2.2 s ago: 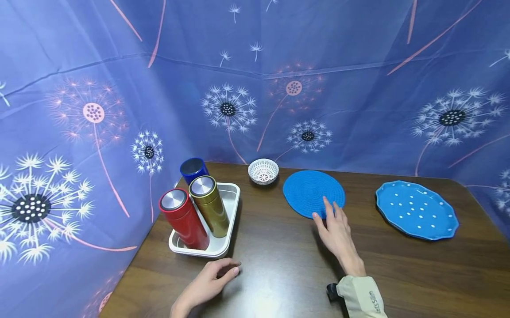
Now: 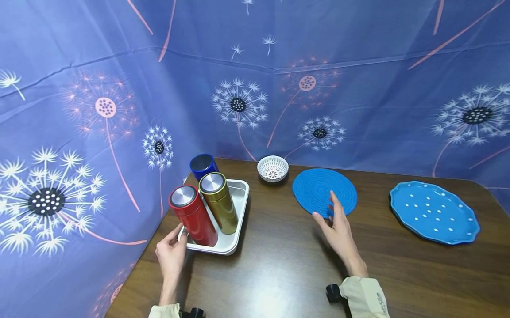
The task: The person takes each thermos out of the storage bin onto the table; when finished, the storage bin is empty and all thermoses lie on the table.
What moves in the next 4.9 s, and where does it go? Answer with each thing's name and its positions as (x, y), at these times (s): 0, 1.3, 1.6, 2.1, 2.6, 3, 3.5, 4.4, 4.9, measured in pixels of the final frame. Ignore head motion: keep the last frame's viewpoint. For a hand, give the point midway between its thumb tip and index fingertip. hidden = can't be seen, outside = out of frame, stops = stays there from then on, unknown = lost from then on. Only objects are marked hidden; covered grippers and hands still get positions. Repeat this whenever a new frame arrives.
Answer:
gold thermos: (219, 203) (219, 203) (219, 203) (219, 203) (219, 203) (219, 203) (220, 202) (230, 193) (256, 180)
right hand: (329, 203) (277, 194) (266, 195) (249, 194) (237, 194) (229, 196) (226, 199) (235, 191) (260, 181)

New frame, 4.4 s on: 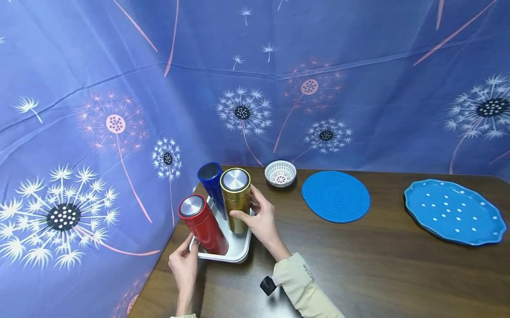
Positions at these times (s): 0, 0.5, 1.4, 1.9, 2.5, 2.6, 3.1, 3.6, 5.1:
gold thermos: (237, 200) (261, 186) (355, 201) (382, 210) stops
right hand: (242, 198) (265, 187) (361, 202) (392, 209) (395, 211) (394, 210) (393, 209) (407, 219) (272, 220)

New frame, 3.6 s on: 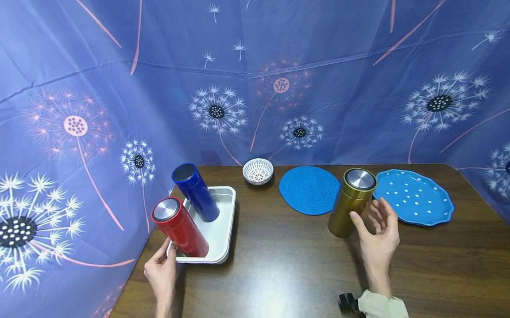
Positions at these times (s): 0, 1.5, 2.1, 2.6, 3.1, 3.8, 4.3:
right hand: (374, 207) (251, 217) (215, 209) (199, 209) (186, 215) (179, 224) (188, 218)

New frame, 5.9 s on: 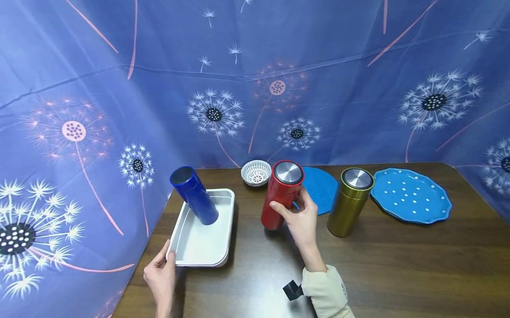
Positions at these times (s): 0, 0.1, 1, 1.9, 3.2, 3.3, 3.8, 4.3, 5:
red thermos: (281, 196) (288, 196) (306, 199) stops
right hand: (284, 193) (291, 192) (313, 192) (313, 195) (320, 228) (317, 234) (274, 231) (238, 197) (200, 179)

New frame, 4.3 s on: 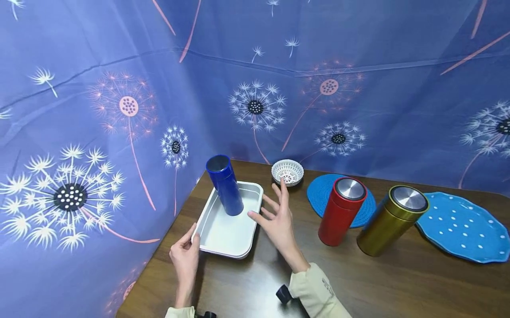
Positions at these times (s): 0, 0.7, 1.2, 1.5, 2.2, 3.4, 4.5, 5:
blue thermos: (226, 185) (226, 185) (225, 185) (229, 185) (247, 177) (292, 196) (294, 203) (291, 203)
right hand: (271, 196) (235, 171) (225, 176) (229, 176) (251, 172) (298, 189) (301, 195) (298, 195)

